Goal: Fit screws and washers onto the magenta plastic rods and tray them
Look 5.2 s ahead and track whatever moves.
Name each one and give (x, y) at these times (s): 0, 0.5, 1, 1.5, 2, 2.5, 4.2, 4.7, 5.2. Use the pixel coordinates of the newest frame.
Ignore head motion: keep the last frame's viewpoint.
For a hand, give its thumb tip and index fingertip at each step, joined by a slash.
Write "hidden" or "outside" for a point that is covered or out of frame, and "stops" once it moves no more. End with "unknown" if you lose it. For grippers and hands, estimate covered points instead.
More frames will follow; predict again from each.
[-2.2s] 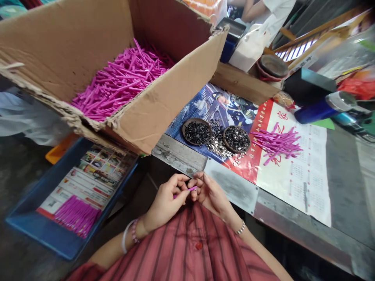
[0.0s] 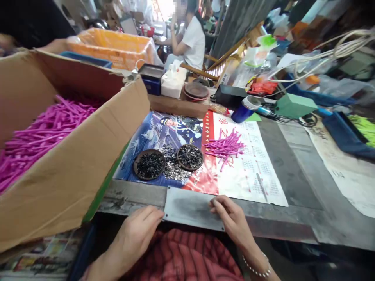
magenta plastic rod: hidden hidden hidden (198, 191) (187, 220) (167, 212) (155, 203) (156, 203) (158, 205)
left hand: (157, 219)/(166, 220) (218, 157)/(219, 160) (223, 153)/(224, 155) (204, 190)/(195, 190) (194, 221)/(189, 226) (169, 212)/(170, 214) (158, 202)/(158, 204) (158, 202)/(159, 204) (160, 205)/(160, 208)
right hand: (214, 199)/(211, 204) (234, 197)/(230, 198) (234, 203)/(230, 202) (214, 201)/(206, 194) (193, 221)/(195, 226) (198, 179)/(197, 184) unknown

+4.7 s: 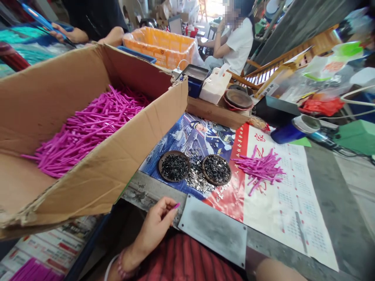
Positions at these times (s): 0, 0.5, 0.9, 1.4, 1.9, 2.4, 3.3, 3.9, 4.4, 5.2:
magenta plastic rod: (175, 207) (178, 210) (183, 218) (189, 219) (201, 219) (203, 233) (200, 237) (201, 234) (205, 237) (202, 233)
small metal washer: hidden hidden hidden hidden (217, 197) (208, 232) (203, 235) hidden hidden hidden
left hand: (178, 207)/(177, 209) (180, 211)/(178, 213) (186, 220)/(185, 220) (191, 221)/(191, 221) (202, 221)/(202, 222) (201, 234)/(202, 238) (197, 236)/(195, 245) (197, 233)/(196, 238) (203, 238)/(206, 239) (198, 235)/(195, 242)

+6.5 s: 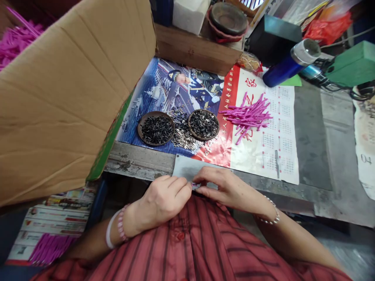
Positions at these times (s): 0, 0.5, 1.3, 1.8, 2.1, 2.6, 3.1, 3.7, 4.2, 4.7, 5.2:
magenta plastic rod: (192, 186) (194, 184) (185, 177) (194, 171) (197, 170) (196, 169) (192, 170) (191, 174) (195, 169) (195, 172) (201, 174)
small dark screw: hidden hidden (206, 152) (200, 168) (203, 167) (202, 168) (201, 163) (202, 163) (198, 167) hidden hidden
left hand: (190, 190)/(190, 189) (188, 184)/(196, 183) (187, 178)/(188, 175) (194, 173)/(196, 169) (198, 172)/(200, 169) (201, 171)/(199, 168) (200, 166)/(198, 163) (201, 165)/(199, 162) (201, 172)/(195, 167) (198, 178)/(194, 173) (203, 180)/(199, 176)
right hand: (196, 189)/(193, 186) (198, 189)/(196, 188) (207, 153)/(207, 156) (205, 169)/(204, 172) (207, 169)/(205, 170) (208, 171)/(202, 170) (204, 166)/(202, 166) (204, 166)/(200, 163) (200, 168)/(196, 167) (198, 173)/(198, 176) (202, 176)/(205, 180)

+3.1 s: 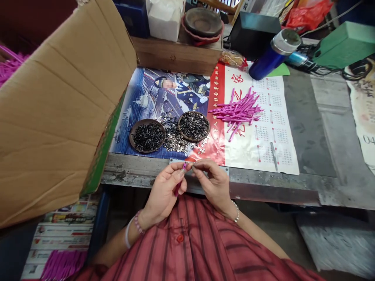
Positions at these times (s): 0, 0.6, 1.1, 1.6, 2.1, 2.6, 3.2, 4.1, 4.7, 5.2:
magenta plastic rod: (182, 174) (182, 178) (185, 173) (185, 176) (190, 178) (190, 180) (187, 180) (189, 174) (186, 166) (186, 167)
left hand: (188, 170)/(188, 166) (190, 169)/(189, 166) (190, 176)/(186, 171) (188, 181)/(185, 177) (191, 183)/(189, 180) (188, 186)/(191, 182) (185, 188)/(188, 185) (186, 183)/(190, 178) (184, 173)/(188, 170) (187, 175)/(189, 174)
right hand: (195, 168)/(192, 168) (196, 169)/(190, 166) (190, 171)/(186, 171) (188, 177)/(188, 179) (191, 179)/(194, 183) (189, 181)/(192, 183) (189, 181)/(187, 181) (191, 176)/(185, 173) (187, 168)/(183, 164) (189, 168)/(185, 171)

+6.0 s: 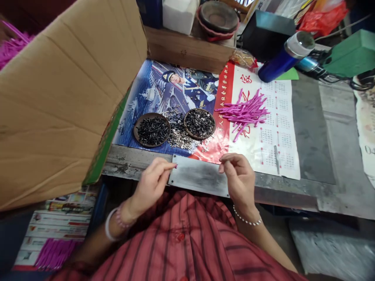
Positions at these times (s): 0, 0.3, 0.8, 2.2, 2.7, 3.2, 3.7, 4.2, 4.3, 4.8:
magenta plastic rod: (175, 166) hidden hidden hidden (186, 178) (184, 179) (179, 178) (107, 226) (86, 237) (19, 273)
left hand: (170, 170)/(179, 167) (202, 173)/(204, 178) (196, 169)/(202, 171) (184, 178)/(185, 176) (185, 181)/(187, 179) (179, 184)/(185, 178) (173, 184)/(179, 182) (102, 224)/(108, 216) (74, 236)/(77, 225) (34, 252)/(31, 250)
right hand: (224, 160)/(220, 161) (217, 175)/(215, 173) (216, 172)/(213, 175) (186, 166)/(185, 163) (192, 164)/(187, 166) (188, 173)/(189, 179) (181, 172)/(183, 177) (141, 196)/(149, 195) (137, 197)/(147, 195) (128, 218)/(138, 217)

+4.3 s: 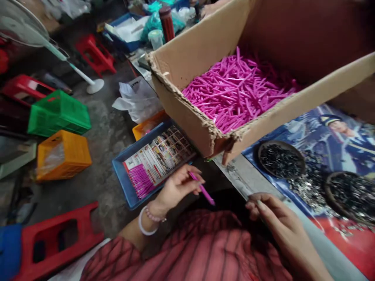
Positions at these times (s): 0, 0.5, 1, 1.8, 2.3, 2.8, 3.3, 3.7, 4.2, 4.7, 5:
magenta plastic rod: (202, 188) (133, 165) hidden hidden hidden hidden hidden hidden hidden hidden hidden
magenta plastic rod: hidden hidden hidden outside outside outside (357, 261) (354, 260) (349, 259) (370, 260) (336, 244)
left hand: (199, 181)/(197, 175) (141, 161)/(140, 158) (142, 163)/(140, 161) outside outside outside (367, 269)/(344, 263) (365, 270)/(341, 265) (366, 270)/(335, 261) outside/(349, 262) (351, 253)/(327, 249)
right hand: (257, 200)/(252, 204) (229, 204)/(227, 211) (245, 211)/(241, 216) outside outside outside outside outside outside outside outside

